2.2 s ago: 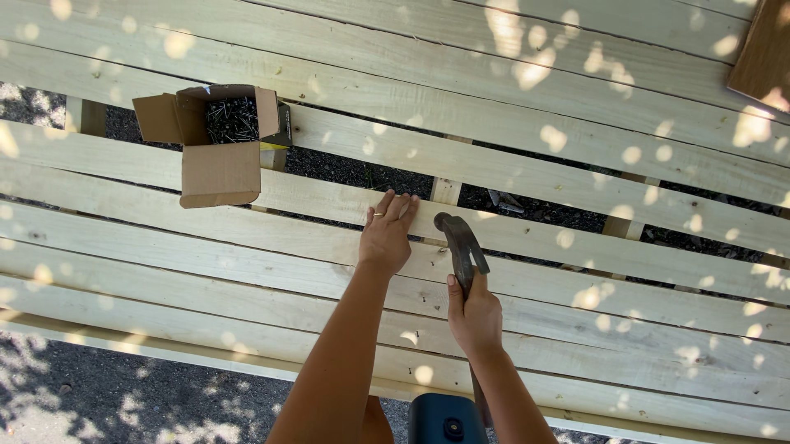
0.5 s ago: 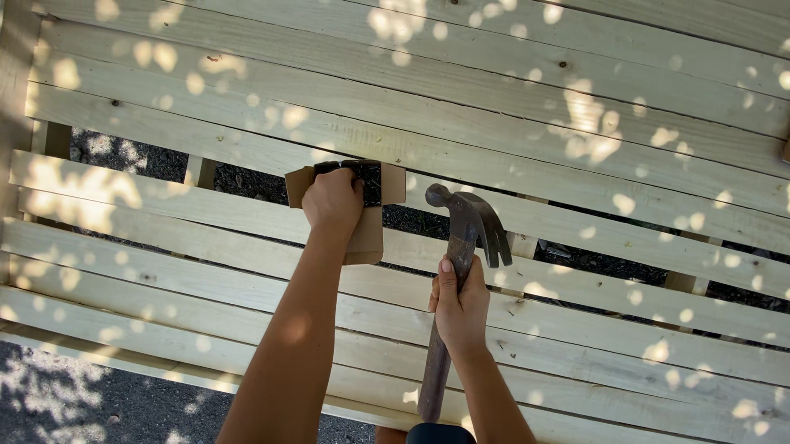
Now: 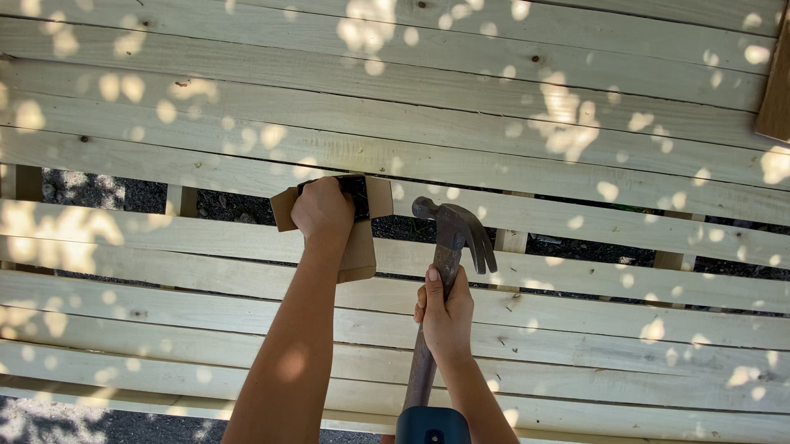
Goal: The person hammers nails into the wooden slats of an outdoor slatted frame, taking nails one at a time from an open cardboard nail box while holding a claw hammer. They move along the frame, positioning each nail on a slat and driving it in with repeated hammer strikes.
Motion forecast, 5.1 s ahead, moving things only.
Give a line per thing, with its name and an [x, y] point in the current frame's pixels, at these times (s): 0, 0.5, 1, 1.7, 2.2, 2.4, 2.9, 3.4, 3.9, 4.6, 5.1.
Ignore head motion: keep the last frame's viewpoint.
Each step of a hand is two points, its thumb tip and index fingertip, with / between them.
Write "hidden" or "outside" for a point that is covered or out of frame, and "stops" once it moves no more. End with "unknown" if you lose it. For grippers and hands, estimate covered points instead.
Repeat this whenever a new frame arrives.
claw hammer with wooden handle: [442, 279] [456, 284] [520, 281] [586, 298] [562, 286] [558, 285] [554, 283] [556, 283] [559, 279] [544, 281] [550, 279]
small metal nail: hidden hidden [486, 274] [485, 227] [492, 206] [491, 205] [494, 206] [499, 210] stops
left hand: [341, 196]/[337, 200] [339, 195]/[340, 199] [481, 271]/[474, 271] [483, 216]/[479, 215] [494, 208]/[489, 206] [494, 207]/[488, 206] [497, 209]/[492, 207] [496, 211]/[497, 212] stops
right hand: [431, 268]/[426, 279] [443, 276]/[440, 282] [491, 268]/[504, 261] [565, 281]/[573, 279] [539, 277]/[547, 273] [536, 274]/[544, 270] [531, 273]/[539, 269] [534, 271]/[541, 269] [540, 261]/[547, 267] [525, 266]/[538, 263] [532, 266]/[546, 259]

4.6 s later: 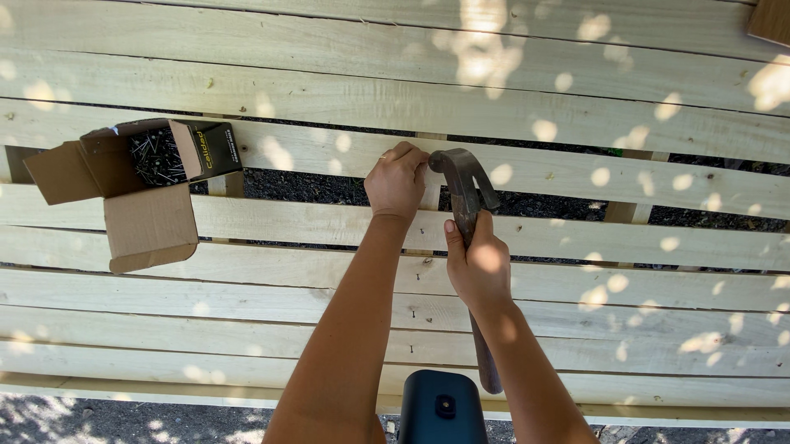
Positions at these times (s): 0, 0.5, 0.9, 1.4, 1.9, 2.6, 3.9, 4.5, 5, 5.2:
claw hammer with wooden handle: [472, 241] [478, 237] [476, 233] [471, 209] [475, 222] [464, 222] [446, 258] [304, 254] [318, 253] [332, 245]
left hand: [423, 161]/[426, 160] [428, 161]/[426, 156] [406, 177]/[409, 151] [399, 177]/[405, 154] [400, 175]/[408, 150] [403, 175]/[407, 149] [365, 213]/[369, 186] [224, 156]/[229, 154] [226, 164]/[227, 173] [202, 167]/[203, 176]
right hand: [449, 223]/[467, 219] [456, 223]/[477, 213] [455, 216]/[473, 209] [452, 201]/[467, 198] [456, 214]/[469, 213] [447, 204]/[461, 205] [421, 248]/[430, 253] [274, 251]/[288, 245] [289, 250]/[301, 242] [304, 242]/[316, 233]

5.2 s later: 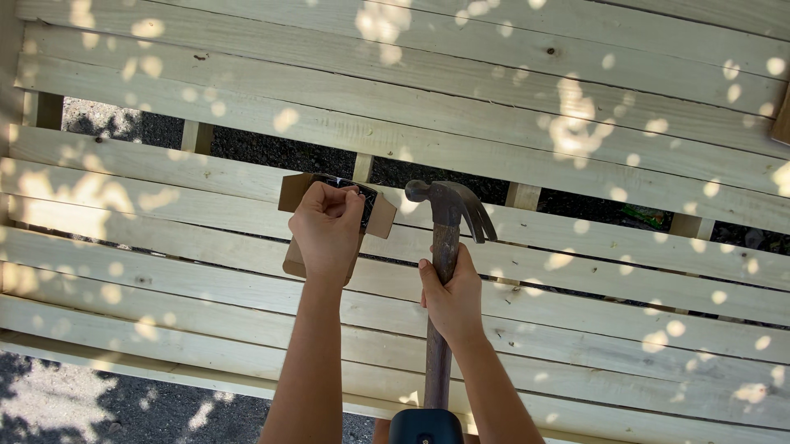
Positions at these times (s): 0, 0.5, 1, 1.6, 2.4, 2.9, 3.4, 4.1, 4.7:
claw hammer with wooden handle: [444, 265] [529, 272] [567, 265] [554, 256] [556, 250] [565, 242] [559, 238] [555, 238] [565, 233]
small metal nail: [349, 189] [494, 169] [517, 167] [513, 161] [522, 164] [527, 168] stops
left hand: [357, 192]/[355, 199] [490, 172]/[486, 165] [512, 166]/[508, 165] [509, 164]/[504, 164] [512, 167]/[512, 168] [516, 170]/[516, 170] [521, 168]/[517, 170] [519, 167]/[517, 172] [508, 181]/[509, 165]
right hand: [422, 260]/[430, 254] [510, 262]/[516, 258] [550, 256]/[556, 253] [536, 251]/[542, 247] [537, 247]/[543, 244] [551, 222]/[557, 226] [540, 220]/[552, 226] [540, 218]/[558, 216] [552, 220]/[563, 216]

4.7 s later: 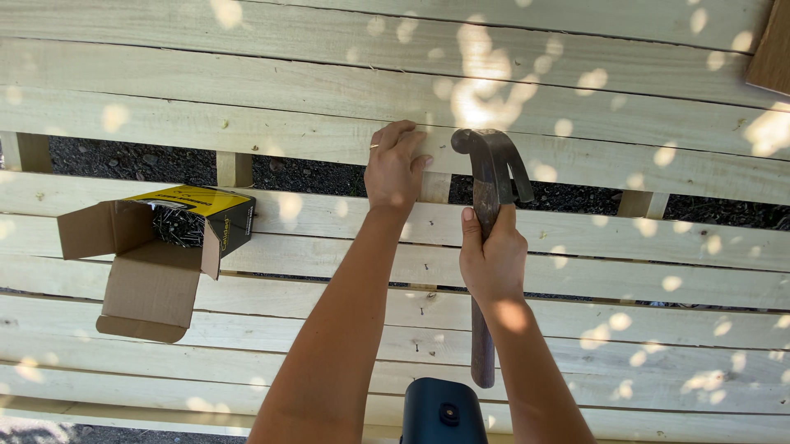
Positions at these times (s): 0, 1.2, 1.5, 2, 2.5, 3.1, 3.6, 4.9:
claw hammer with wooden handle: [486, 224] [492, 228] [499, 247] [491, 248] [469, 239] [393, 271] [313, 275] [475, 247]
left hand: [428, 161]/[426, 142] [419, 165]/[419, 138] [396, 170]/[422, 121] [377, 174]/[397, 136] [382, 180]/[407, 129] [284, 236]/[285, 212] [247, 205]/[249, 205] [391, 126]/[402, 109]
right hand: [469, 211]/[486, 202] [476, 210]/[481, 224] [484, 232]/[485, 244] [474, 235]/[478, 249] [449, 212]/[469, 211] [370, 260]/[385, 259] [284, 265]/[306, 266] [464, 223]/[463, 235]

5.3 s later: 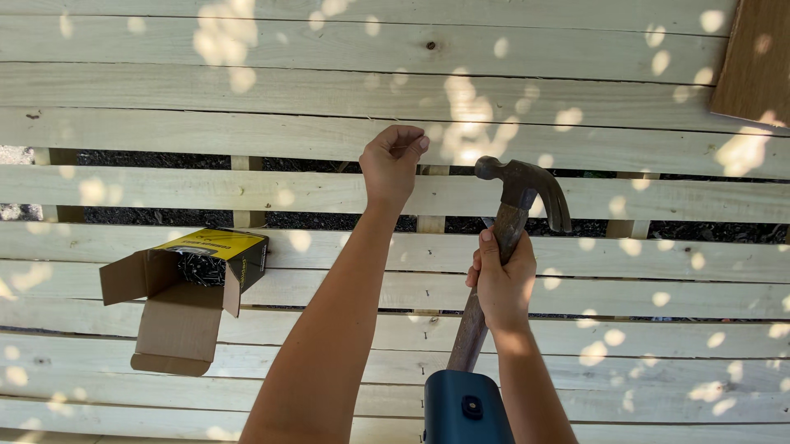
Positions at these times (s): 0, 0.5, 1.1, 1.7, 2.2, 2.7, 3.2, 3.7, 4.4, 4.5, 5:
claw hammer with wooden handle: [500, 241] [493, 230] [486, 226] [487, 220] [480, 214] [483, 218] [480, 214] [497, 203] [488, 206] [480, 215] [487, 212]
small metal nail: [425, 137] [428, 137] [431, 140] [438, 144] stops
left hand: [427, 135]/[422, 133] [428, 140]/[426, 137] [428, 143]/[429, 143] [435, 150]/[424, 133] [440, 143]/[432, 126] [442, 143]/[431, 128] [423, 159]/[423, 144] [421, 153]/[425, 149] [424, 158]/[426, 147] [424, 157]/[426, 146] [425, 165]/[425, 142]
right hand: [487, 230]/[487, 237] [478, 219]/[479, 226] [468, 219]/[470, 226] [469, 212]/[471, 220] [459, 198]/[474, 197] [461, 201]/[478, 209] [458, 193]/[475, 190] [477, 194]/[489, 191] [464, 194]/[480, 188] [462, 197]/[478, 189] [468, 191]/[480, 202]

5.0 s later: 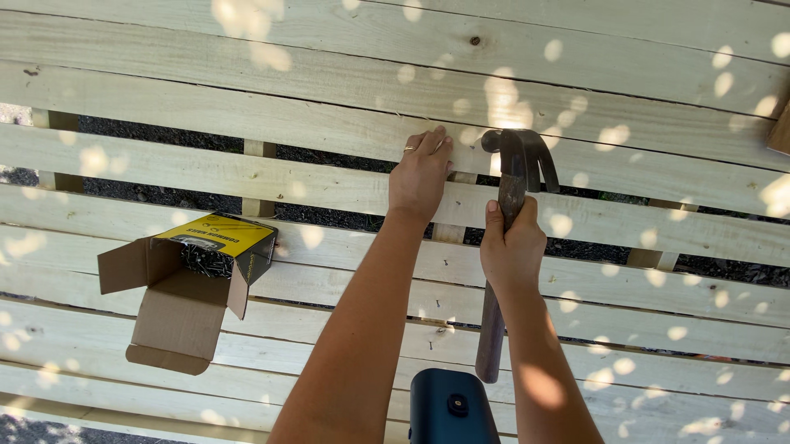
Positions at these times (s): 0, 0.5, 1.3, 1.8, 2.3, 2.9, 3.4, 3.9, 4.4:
claw hammer with wooden handle: [507, 224] [505, 256] [506, 268] [504, 270] [494, 276] [498, 280] [501, 270] [491, 286] [454, 291]
long pale wooden slat: [454, 205] [454, 205] [454, 205] [454, 205] [454, 205] [454, 205] [453, 219] stops
long pale wooden slat: [465, 149] [465, 149] [464, 151] [465, 153] [465, 151] [464, 143] [461, 170] [462, 174] [459, 183]
left hand: [446, 165]/[449, 141] [429, 163]/[432, 120] [404, 147]/[412, 144] [417, 166]/[417, 108] [422, 154]/[400, 101] [409, 158]/[387, 101] [410, 164]/[398, 126] [404, 173]/[399, 135] [380, 243]/[384, 221]
right hand: [491, 201]/[502, 212] [488, 245]/[489, 257] [492, 257]/[491, 268] [490, 257]/[488, 266] [482, 263]/[479, 274] [486, 267]/[484, 276] [486, 258]/[484, 268] [478, 269]/[476, 280] [426, 284]/[441, 275]

